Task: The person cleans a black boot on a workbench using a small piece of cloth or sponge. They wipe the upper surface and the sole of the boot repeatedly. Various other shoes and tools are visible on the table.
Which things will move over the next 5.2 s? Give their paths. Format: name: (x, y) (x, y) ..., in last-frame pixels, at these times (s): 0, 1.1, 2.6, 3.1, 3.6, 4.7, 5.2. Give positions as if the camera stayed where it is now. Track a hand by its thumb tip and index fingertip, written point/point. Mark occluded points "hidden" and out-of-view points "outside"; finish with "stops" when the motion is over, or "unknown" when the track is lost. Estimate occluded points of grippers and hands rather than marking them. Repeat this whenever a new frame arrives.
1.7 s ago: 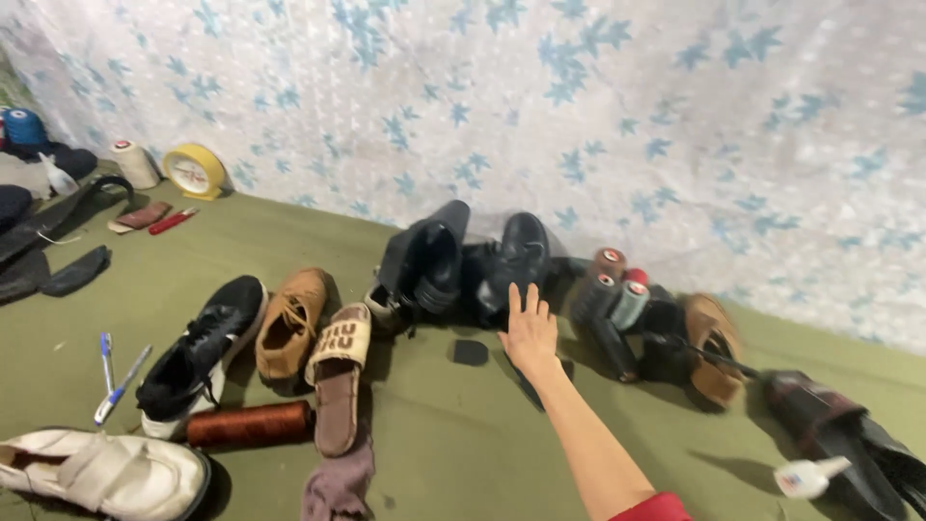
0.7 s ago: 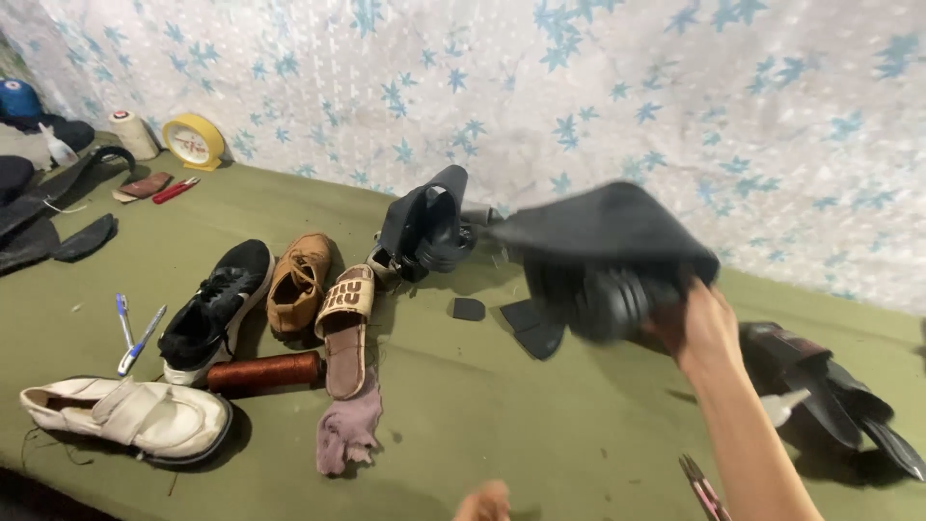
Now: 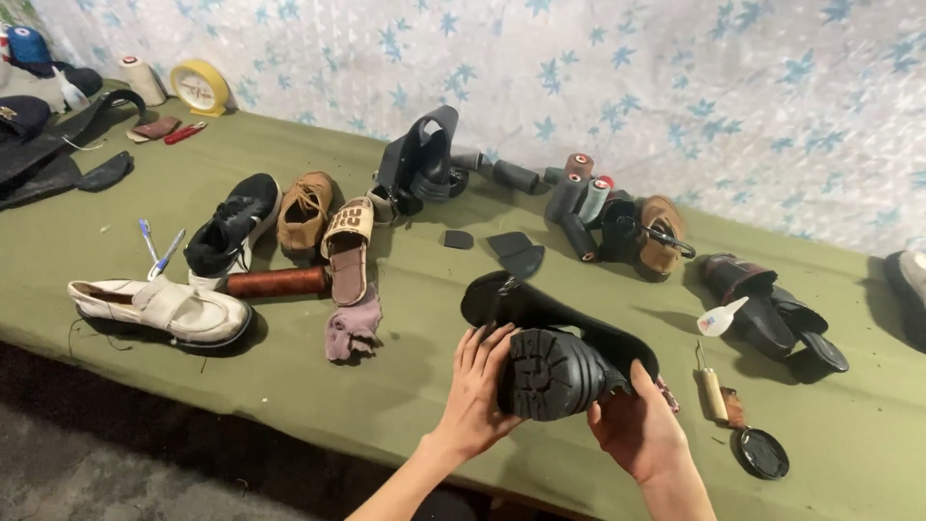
tall black leather boot: (561, 352) (533, 341) (511, 333) (520, 358) (520, 353) (526, 341) (515, 352)
left hand: (537, 404)/(518, 334) (483, 340)/(461, 334) unknown
right hand: (631, 360)/(607, 367) (590, 364)/(589, 344) unknown

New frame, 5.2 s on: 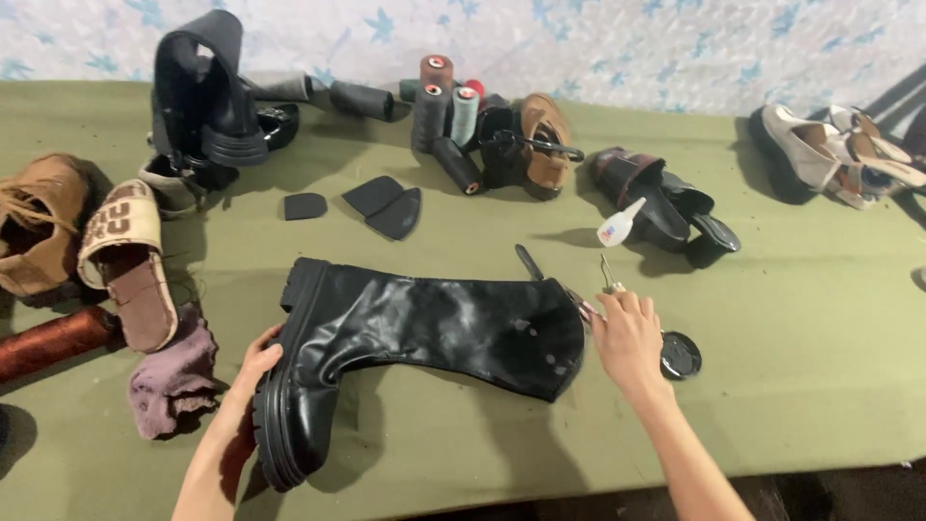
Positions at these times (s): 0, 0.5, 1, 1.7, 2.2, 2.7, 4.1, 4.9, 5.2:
tall black leather boot: (412, 330) (413, 332) (406, 331) (411, 327) (418, 330) (414, 329) (415, 314) (421, 315) (437, 321)
pink thread snips: (586, 310) (620, 303) (657, 295) stops
small brown sponge: (647, 317) (647, 317) (647, 317) (639, 314) hidden hidden (716, 306) (476, 281) (419, 275)
round black polish tin: (679, 356) (679, 356) (679, 356) (708, 331) (693, 332) stops
left hand: (283, 344)/(294, 323) (280, 351)/(286, 336) (277, 351)/(287, 338) (284, 347)/(288, 334) (291, 348)/(292, 336) (287, 350)/(299, 335) (306, 347)/(283, 327) (316, 353)/(298, 326) (320, 356)/(296, 328)
right hand: (594, 315)/(601, 298) (656, 276)/(658, 279) (657, 351)/(682, 307) (647, 312)/(654, 279) (624, 287)/(656, 288) (589, 297)/(587, 295) (726, 315)/(723, 301) (478, 288)/(480, 288) (373, 286)/(371, 285)

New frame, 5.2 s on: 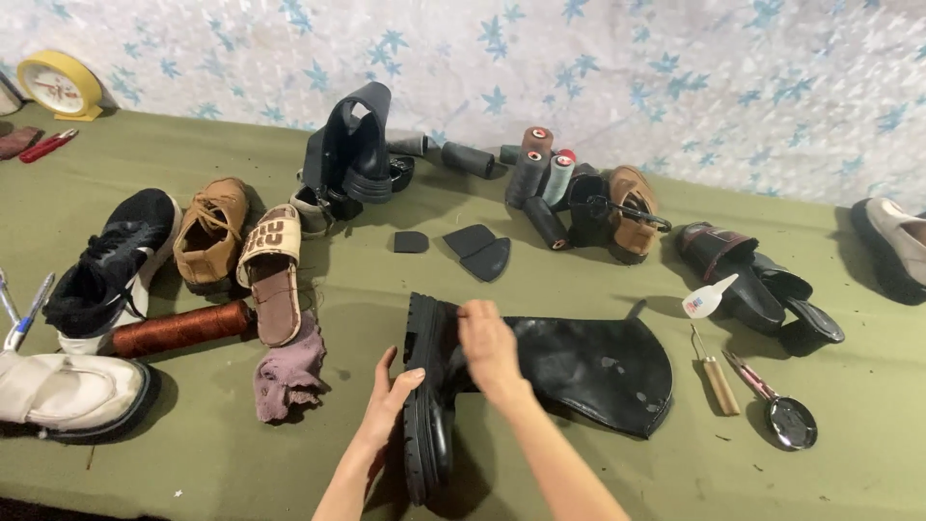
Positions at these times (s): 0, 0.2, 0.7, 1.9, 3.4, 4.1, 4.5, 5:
tall black leather boot: (521, 362) (501, 357) (497, 356) (503, 353) (503, 355) (513, 360) (517, 358) (498, 354)
small brown sponge: (515, 314) (482, 307) (507, 309) hidden (805, 436) (456, 352) (462, 358) (523, 328)
round black polish tin: (790, 423) (790, 423) (790, 423) (790, 423) (780, 444) stops
right hand: (467, 319)/(464, 318) (486, 313)/(483, 310) (515, 318)/(505, 313) (572, 366)/(551, 357) (816, 449)/(815, 436) (449, 360)/(453, 354) (456, 363)/(462, 357) (518, 335)/(522, 331)

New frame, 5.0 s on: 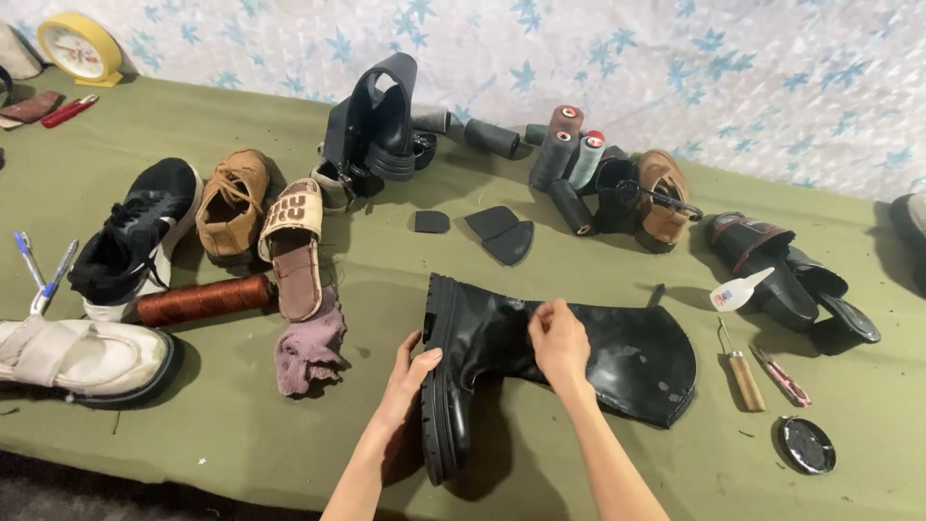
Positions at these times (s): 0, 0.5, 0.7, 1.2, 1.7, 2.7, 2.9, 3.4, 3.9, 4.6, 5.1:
tall black leather boot: (518, 340) (536, 343) (540, 346) (539, 347) (527, 341) (526, 341) (528, 339) (523, 339) stops
small brown sponge: (543, 314) (470, 298) (484, 302) (496, 313) hidden hidden hidden hidden hidden (567, 349) hidden
right hand: (537, 322)/(541, 318) (468, 304)/(472, 305) (487, 304)/(485, 304) (493, 313)/(496, 311) (588, 321)/(594, 326) (618, 318)/(612, 317) (647, 326)/(639, 323) (538, 329)/(537, 327) (605, 348)/(602, 343) (566, 355)/(564, 347) (597, 356)/(597, 351)

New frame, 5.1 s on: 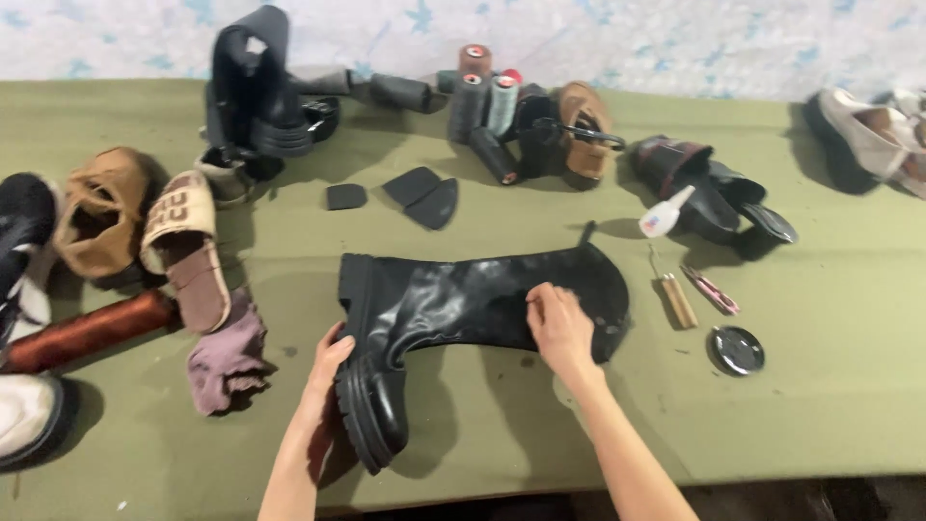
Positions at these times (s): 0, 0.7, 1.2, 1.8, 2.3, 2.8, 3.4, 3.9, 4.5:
small brown sponge: hidden hidden hidden hidden (764, 340) (705, 313) (554, 312) hidden hidden
right hand: (534, 308)/(534, 303) (578, 313)/(574, 306) (557, 323)/(557, 317) (626, 315)/(618, 306) (768, 346)/(773, 342) (704, 312)/(710, 310) (556, 325)/(564, 321) (470, 311)/(471, 307) (431, 284)/(430, 273)

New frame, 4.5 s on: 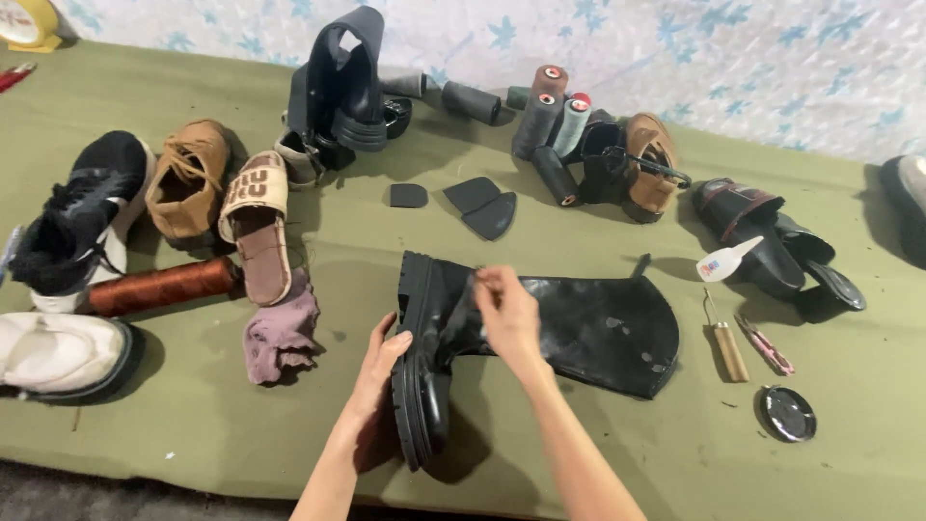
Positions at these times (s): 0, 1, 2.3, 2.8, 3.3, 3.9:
right hand: (481, 291)/(482, 280) (557, 301)/(551, 291) (632, 321)/(624, 307) (529, 316)/(527, 303) (531, 327)/(530, 312) (536, 337)/(534, 324)

